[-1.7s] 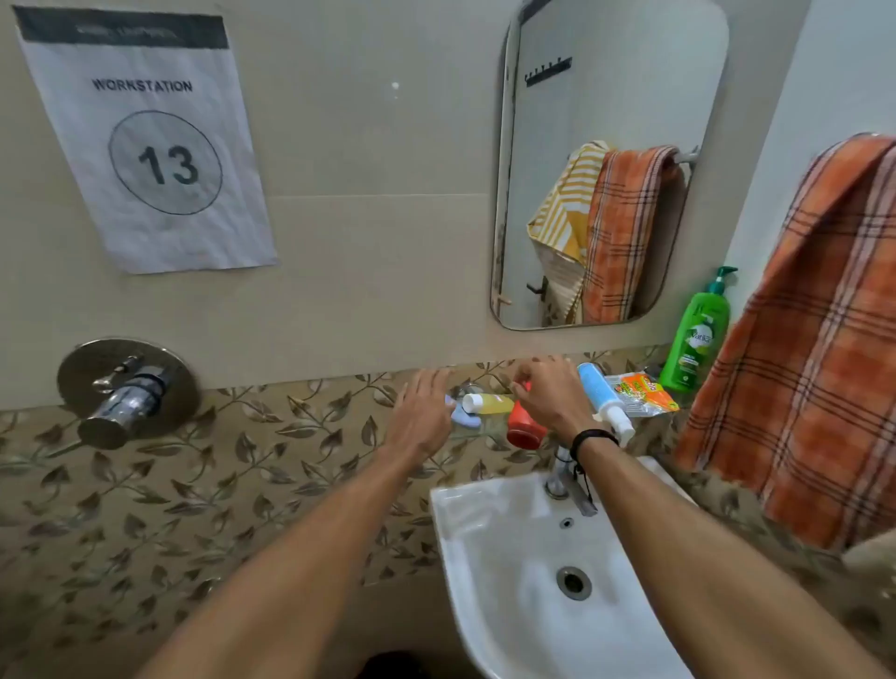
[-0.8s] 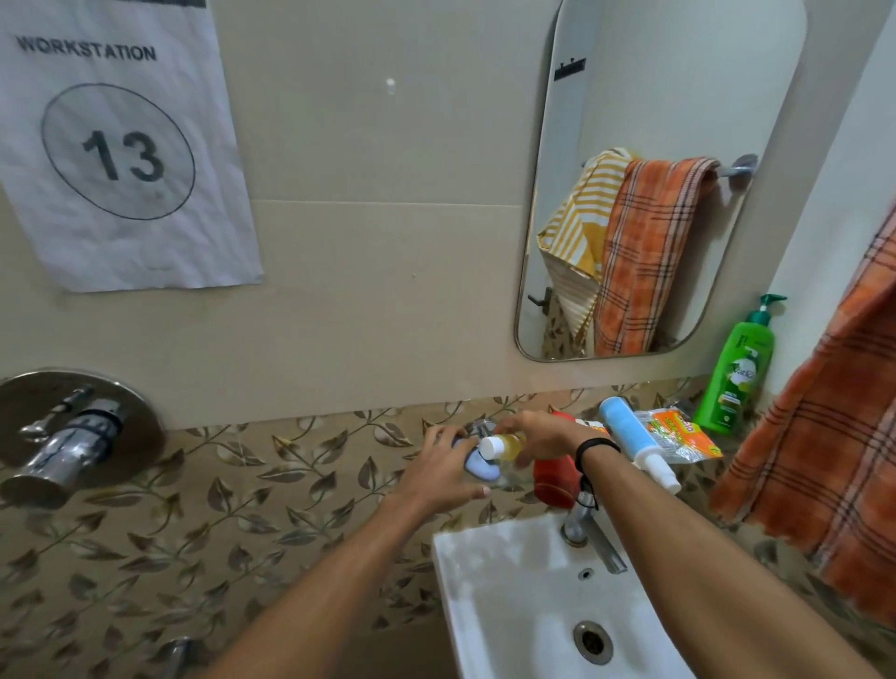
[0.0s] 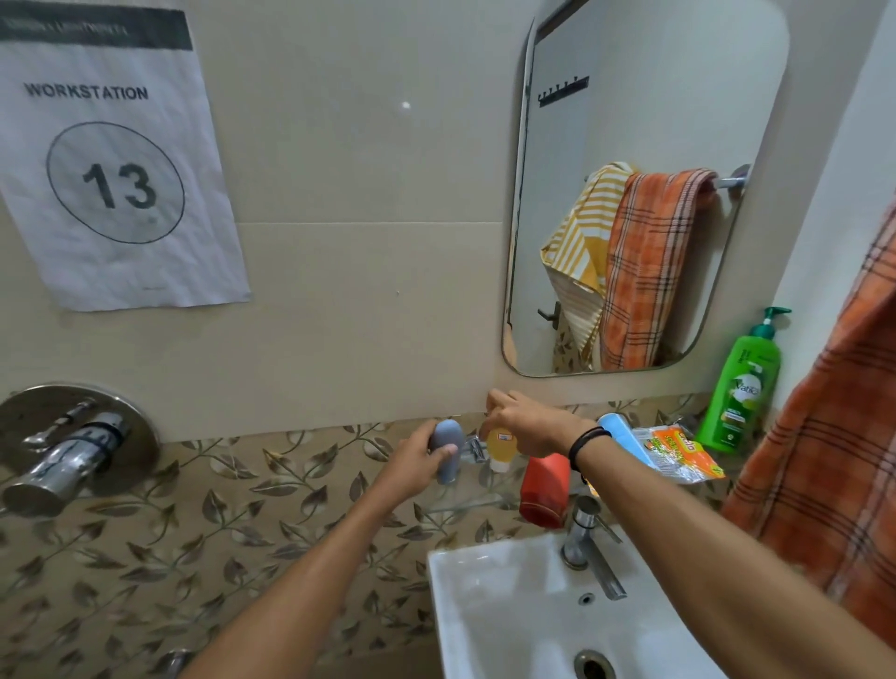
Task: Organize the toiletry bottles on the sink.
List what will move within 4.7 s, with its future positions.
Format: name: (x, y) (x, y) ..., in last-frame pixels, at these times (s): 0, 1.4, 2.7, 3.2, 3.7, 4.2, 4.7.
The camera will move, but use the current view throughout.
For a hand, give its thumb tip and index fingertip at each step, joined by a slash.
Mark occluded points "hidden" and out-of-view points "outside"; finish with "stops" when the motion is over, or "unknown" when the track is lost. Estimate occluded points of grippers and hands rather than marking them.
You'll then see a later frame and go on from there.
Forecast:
red shampoo bottle: (545, 487) (545, 487) (566, 464) (569, 422) stops
left hand: (453, 451)/(449, 432) (466, 453)/(456, 429) (532, 427)/(520, 400) (525, 421)/(518, 409) (525, 421)/(515, 406) (565, 409)/(547, 390) (574, 410)/(558, 400)
right hand: (524, 432)/(483, 436) (527, 435)/(496, 424) (579, 491)/(562, 455) (583, 392)/(567, 367) (582, 387)/(563, 364) (589, 389)/(570, 364) (623, 402)/(617, 362)

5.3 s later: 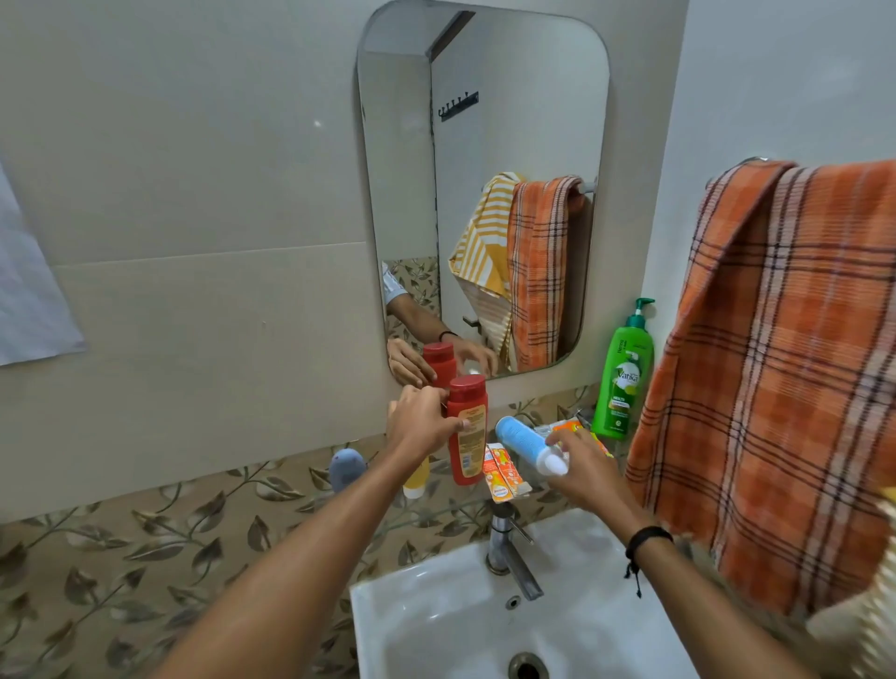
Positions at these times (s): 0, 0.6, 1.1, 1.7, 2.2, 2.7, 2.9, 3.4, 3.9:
light blue pump bottle: (529, 444) (538, 423) (533, 421) (531, 418) (531, 411) (535, 412) (537, 412) (535, 422) (535, 422)
left hand: (471, 418)/(455, 410) (474, 405)/(428, 348) (538, 458)/(523, 423) (548, 459)/(520, 413) (547, 435)/(508, 392) (541, 433)/(519, 399) (544, 434)/(521, 400) (562, 443)/(541, 395) (608, 467)/(613, 428)
right hand: (549, 478)/(548, 444) (541, 395)/(543, 384) (530, 395)/(537, 385) (586, 394)/(594, 377) (594, 393)/(658, 370) (594, 406)/(650, 374) (597, 407)/(653, 374) (590, 415)/(658, 388) (652, 316)/(731, 287)

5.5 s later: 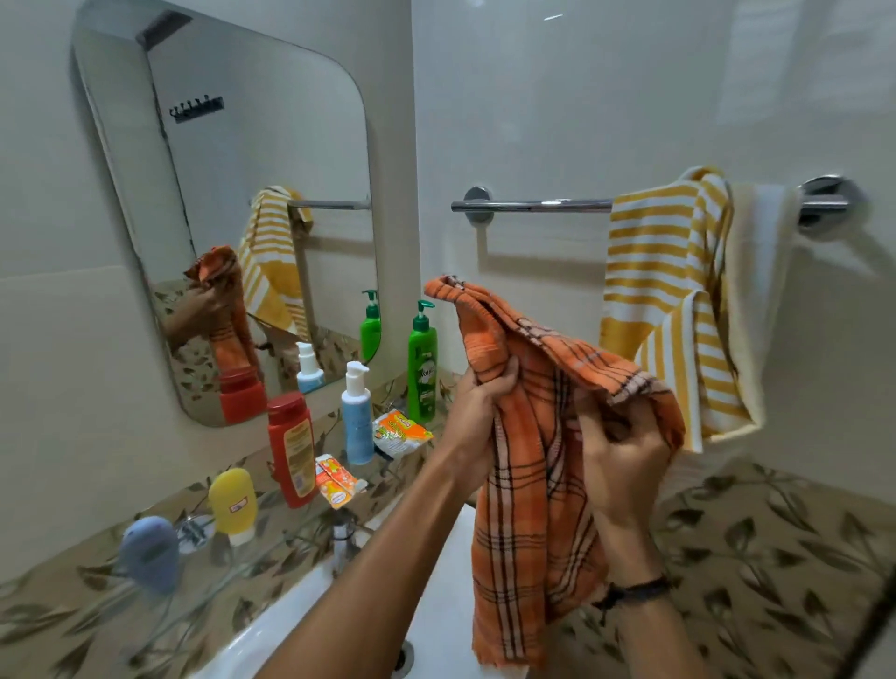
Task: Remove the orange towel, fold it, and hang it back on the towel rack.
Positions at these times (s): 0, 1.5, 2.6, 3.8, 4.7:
orange plaid towel: (543, 448) outside outside outside outside
left hand: (520, 366)/(528, 358) outside outside outside outside
right hand: (584, 391)/(596, 381) outside outside outside outside

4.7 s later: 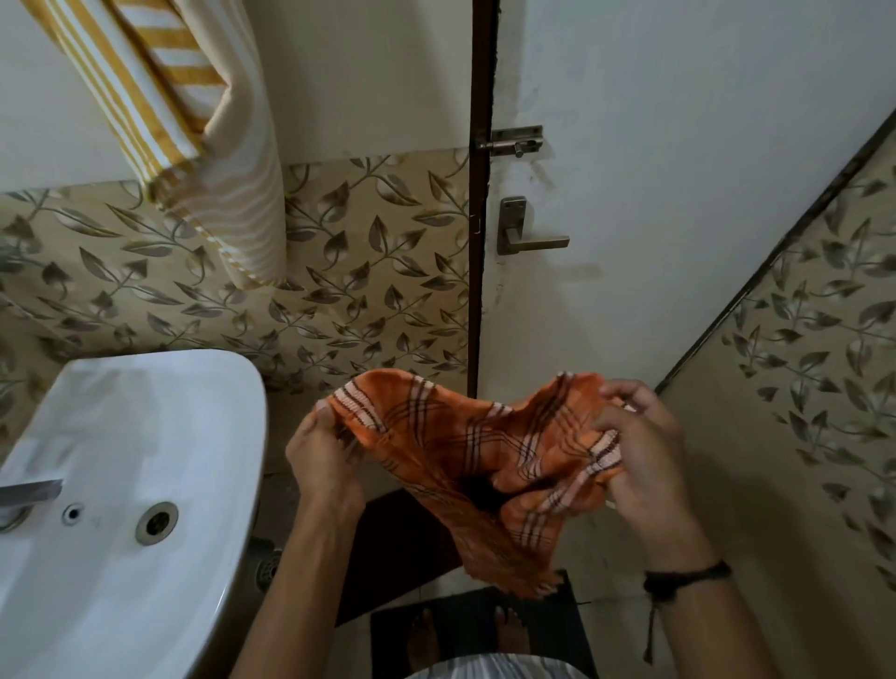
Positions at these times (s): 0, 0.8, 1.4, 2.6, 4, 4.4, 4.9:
orange plaid towel: (479, 469) (478, 503) (481, 491) (459, 501) (491, 448) (485, 453) (480, 439)
left hand: (331, 407)/(345, 406) (475, 426)/(492, 425) (464, 422)/(475, 412) (424, 403)/(442, 418) (363, 378)/(364, 361) (360, 374)/(364, 363) (372, 313)/(380, 314)
right hand: (584, 431)/(592, 400) (490, 421)/(491, 413) (484, 418)/(488, 403) (487, 480)/(492, 463) (617, 408)/(630, 407) (606, 425)/(623, 411) (575, 321)/(594, 327)

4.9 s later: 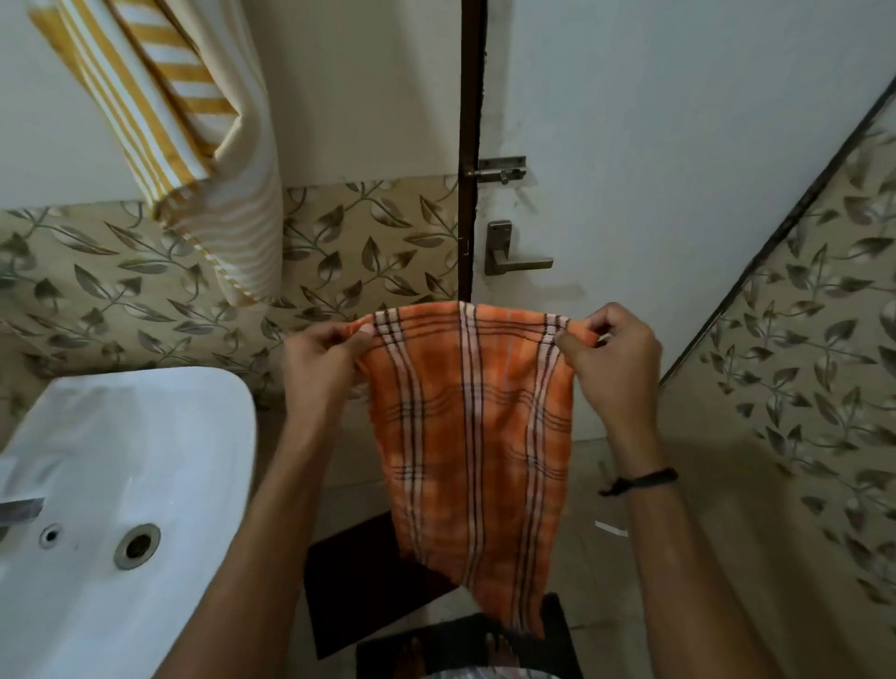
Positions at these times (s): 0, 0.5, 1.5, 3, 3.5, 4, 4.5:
orange plaid towel: (472, 448) (461, 444) (473, 486) (499, 451) (501, 381) (461, 424) (472, 470)
left hand: (368, 327)/(376, 328) (461, 392)/(468, 380) (460, 417)/(466, 402) (482, 381)/(465, 354) (477, 396)/(474, 379) (444, 376)/(439, 347) (451, 436)/(455, 428)
right hand: (560, 335)/(578, 339) (467, 391)/(469, 380) (527, 418)/(515, 397) (524, 407)/(528, 371) (536, 380)/(538, 353) (500, 401)/(501, 380) (512, 405)/(526, 374)

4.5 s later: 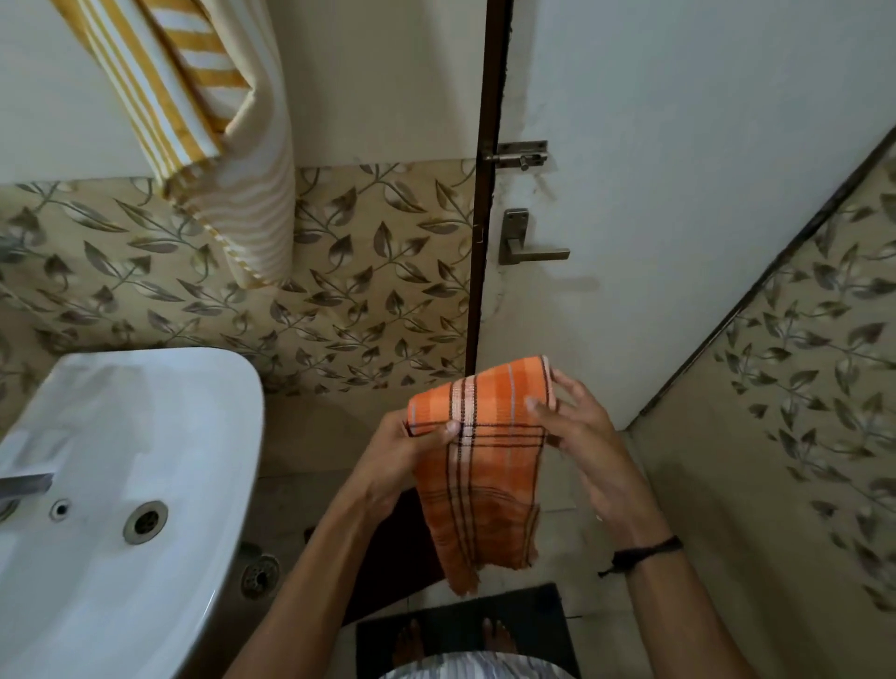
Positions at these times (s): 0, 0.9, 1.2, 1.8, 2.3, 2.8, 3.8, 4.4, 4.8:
orange plaid towel: (480, 465) (471, 459) (478, 469) (478, 450) (499, 450) (496, 437) (515, 435) (476, 405) (495, 437)
left hand: (460, 429)/(464, 421) (436, 418)/(393, 369) (442, 422)/(429, 375) (441, 394)/(429, 368) (449, 401)/(453, 366) (461, 375)/(456, 356) (460, 404)/(458, 365) (435, 318)/(454, 307) (526, 407)/(485, 348)
right hand: (524, 401)/(539, 369) (528, 402)/(519, 397) (541, 394)/(562, 390) (548, 395)/(564, 385) (539, 401)/(548, 372) (553, 373)/(584, 354) (538, 365)/(553, 346) (531, 347)/(537, 331) (506, 323)/(513, 308)

